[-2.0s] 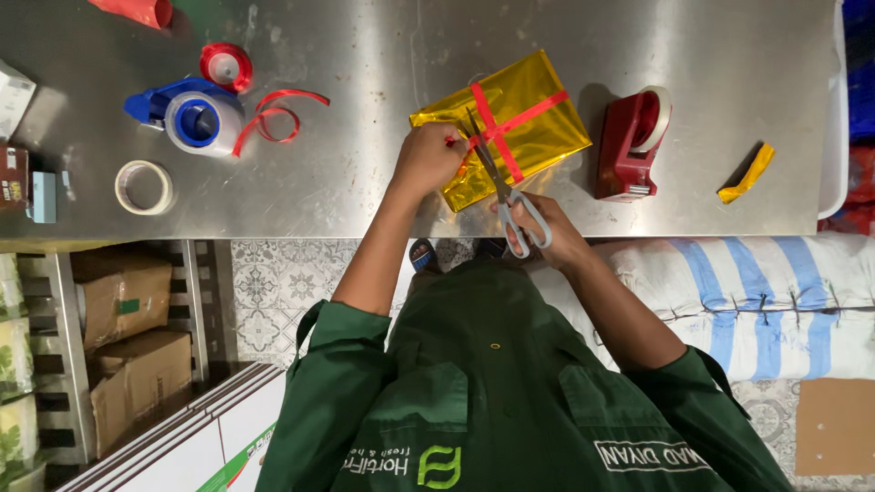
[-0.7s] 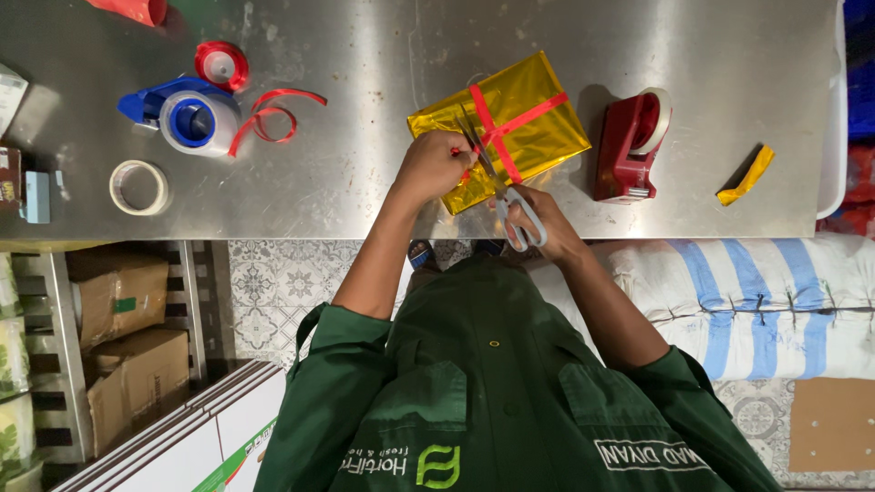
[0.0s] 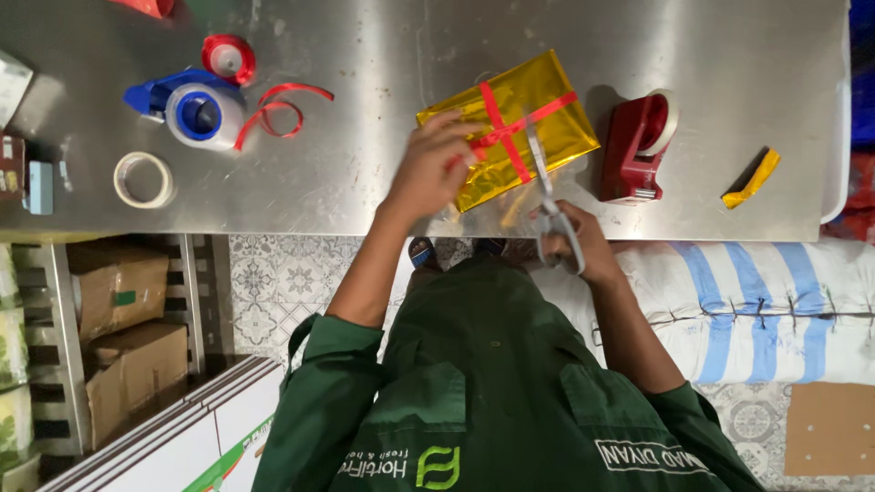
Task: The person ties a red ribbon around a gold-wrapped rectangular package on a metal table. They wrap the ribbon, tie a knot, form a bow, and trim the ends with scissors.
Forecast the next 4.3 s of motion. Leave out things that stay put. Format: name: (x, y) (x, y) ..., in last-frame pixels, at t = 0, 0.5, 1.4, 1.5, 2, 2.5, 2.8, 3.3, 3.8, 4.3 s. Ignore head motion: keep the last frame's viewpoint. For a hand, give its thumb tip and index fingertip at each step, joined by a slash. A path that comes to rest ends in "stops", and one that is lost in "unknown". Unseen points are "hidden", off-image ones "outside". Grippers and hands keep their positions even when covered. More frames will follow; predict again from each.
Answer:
grey-handled scissors: (548, 202) (456, 229) (374, 159) (362, 161) (347, 151) stops
short red ribbon piece: (455, 163) (354, 158) (264, 150) stops
long red ribbon piece: (280, 112) (280, 112) (292, 100) (313, 102) (359, 123) (406, 127) (404, 124) (402, 126) (442, 111) (471, 96)
left hand: (469, 157)/(465, 160) (376, 144)/(379, 140) (305, 115)/(296, 110) (318, 115)/(311, 105) (338, 97)/(343, 91) (411, 128)/(419, 133) (398, 143)/(407, 131) (403, 114)/(421, 94) (426, 121)/(433, 98) (457, 132)/(459, 116)
right hand: (541, 245)/(532, 217) (455, 262)/(464, 205) (398, 186)/(396, 154) (389, 162)/(380, 124) (419, 82)/(407, 67) (431, 90)/(423, 85) (441, 98)/(442, 91) (442, 138)/(438, 90) (467, 80)/(462, 74) (486, 57)/(494, 57)

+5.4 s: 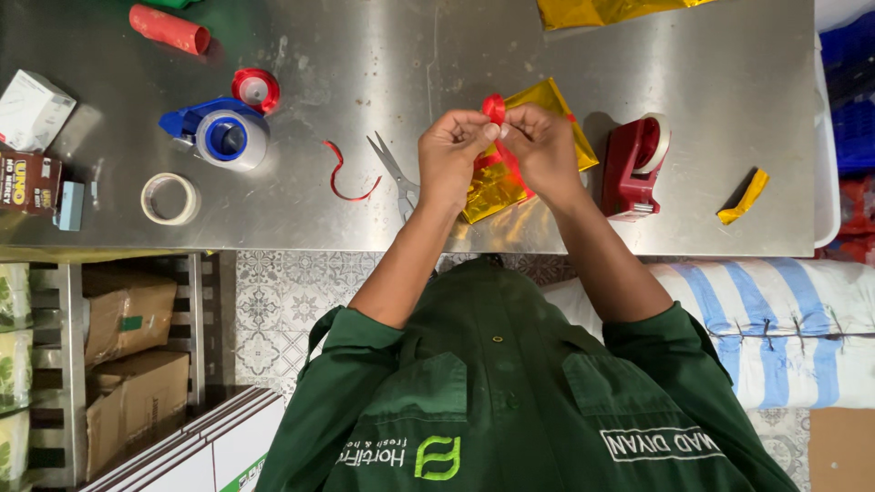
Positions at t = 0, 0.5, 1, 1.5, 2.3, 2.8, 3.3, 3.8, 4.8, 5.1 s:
long red ribbon piece: (496, 123) (496, 135) (498, 144) (495, 146) (497, 147) (492, 141) (480, 143) stops
left hand: (494, 126)/(486, 116) (497, 130)/(496, 133) (501, 148)/(501, 141) (501, 152)/(499, 145) (502, 159)/(498, 149) (493, 144)/(486, 136) (474, 131)/(469, 126) (469, 127)/(463, 125) (480, 133)/(476, 132) (487, 141)/(482, 129)
right hand: (498, 126)/(496, 124) (506, 129)/(514, 116) (513, 115)/(516, 119) (519, 110)/(512, 121) (521, 108)/(517, 118) (516, 128)/(504, 131) (513, 169)/(509, 155) (522, 165)/(529, 163) (506, 168)/(515, 162) (508, 146)/(515, 145)

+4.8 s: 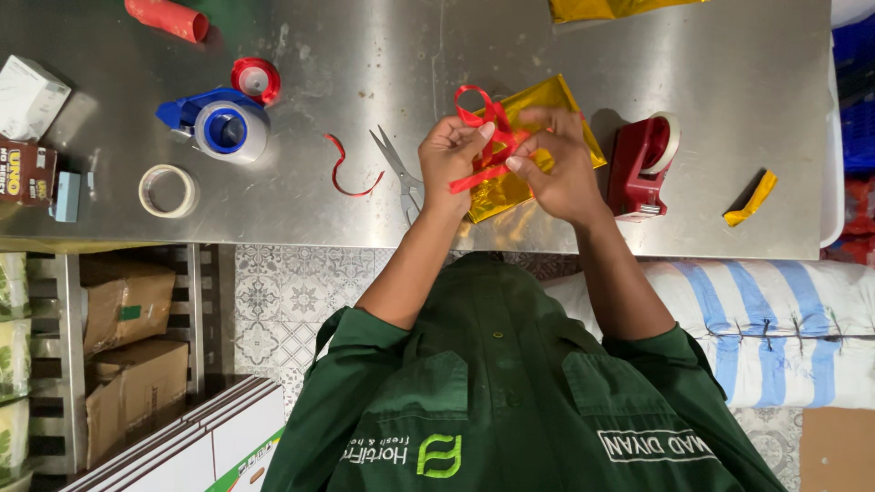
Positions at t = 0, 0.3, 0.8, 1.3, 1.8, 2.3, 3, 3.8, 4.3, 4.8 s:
long red ribbon piece: (488, 130) (490, 132) (498, 129) (490, 125) (501, 126) (471, 114) (482, 125) (500, 133) (488, 131) (498, 138)
left hand: (487, 126)/(482, 125) (494, 134)/(488, 123) (505, 137)/(499, 130) (486, 119)/(476, 120) (498, 126)/(493, 117) (468, 104)/(460, 100) (478, 111)/(471, 105) (501, 125)/(496, 123) (482, 111)/(476, 109) (505, 130)/(500, 126)
right hand: (512, 162)/(521, 157) (515, 140)/(522, 139) (514, 127)/(522, 122) (544, 139)/(543, 121) (531, 139)/(522, 124) (524, 172)/(534, 167) (510, 167)/(519, 165) (523, 145)/(530, 134) (518, 171)/(517, 159) (511, 157)/(512, 146)

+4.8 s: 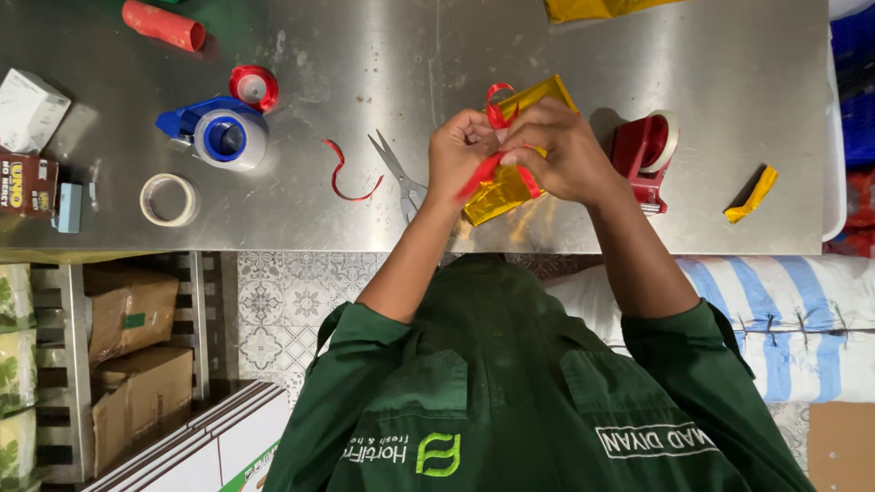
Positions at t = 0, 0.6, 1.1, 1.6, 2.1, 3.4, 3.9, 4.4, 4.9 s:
long red ribbon piece: (495, 139) (500, 128) stops
left hand: (502, 131)/(498, 127) (504, 136)/(503, 127) (515, 143)/(513, 133) (504, 132)/(502, 127) (498, 125)/(496, 117) (503, 130)/(495, 106) (506, 133)/(497, 106) (496, 124)/(483, 95) (498, 131)/(484, 100)
right hand: (508, 158)/(509, 147) (516, 133)/(528, 134) (517, 129)/(533, 136) (530, 129)/(529, 111) (537, 146)/(544, 92) (516, 126)/(521, 122) (520, 120)/(524, 121) (524, 150)/(525, 130) (519, 130)/(519, 122)

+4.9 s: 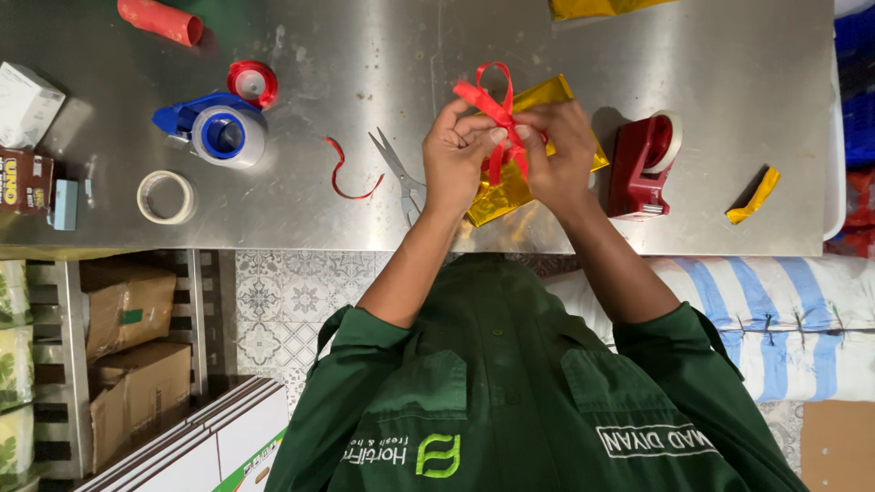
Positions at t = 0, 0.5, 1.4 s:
right hand: (520, 128)/(521, 120) (523, 121)/(521, 126) (532, 133)/(536, 105)

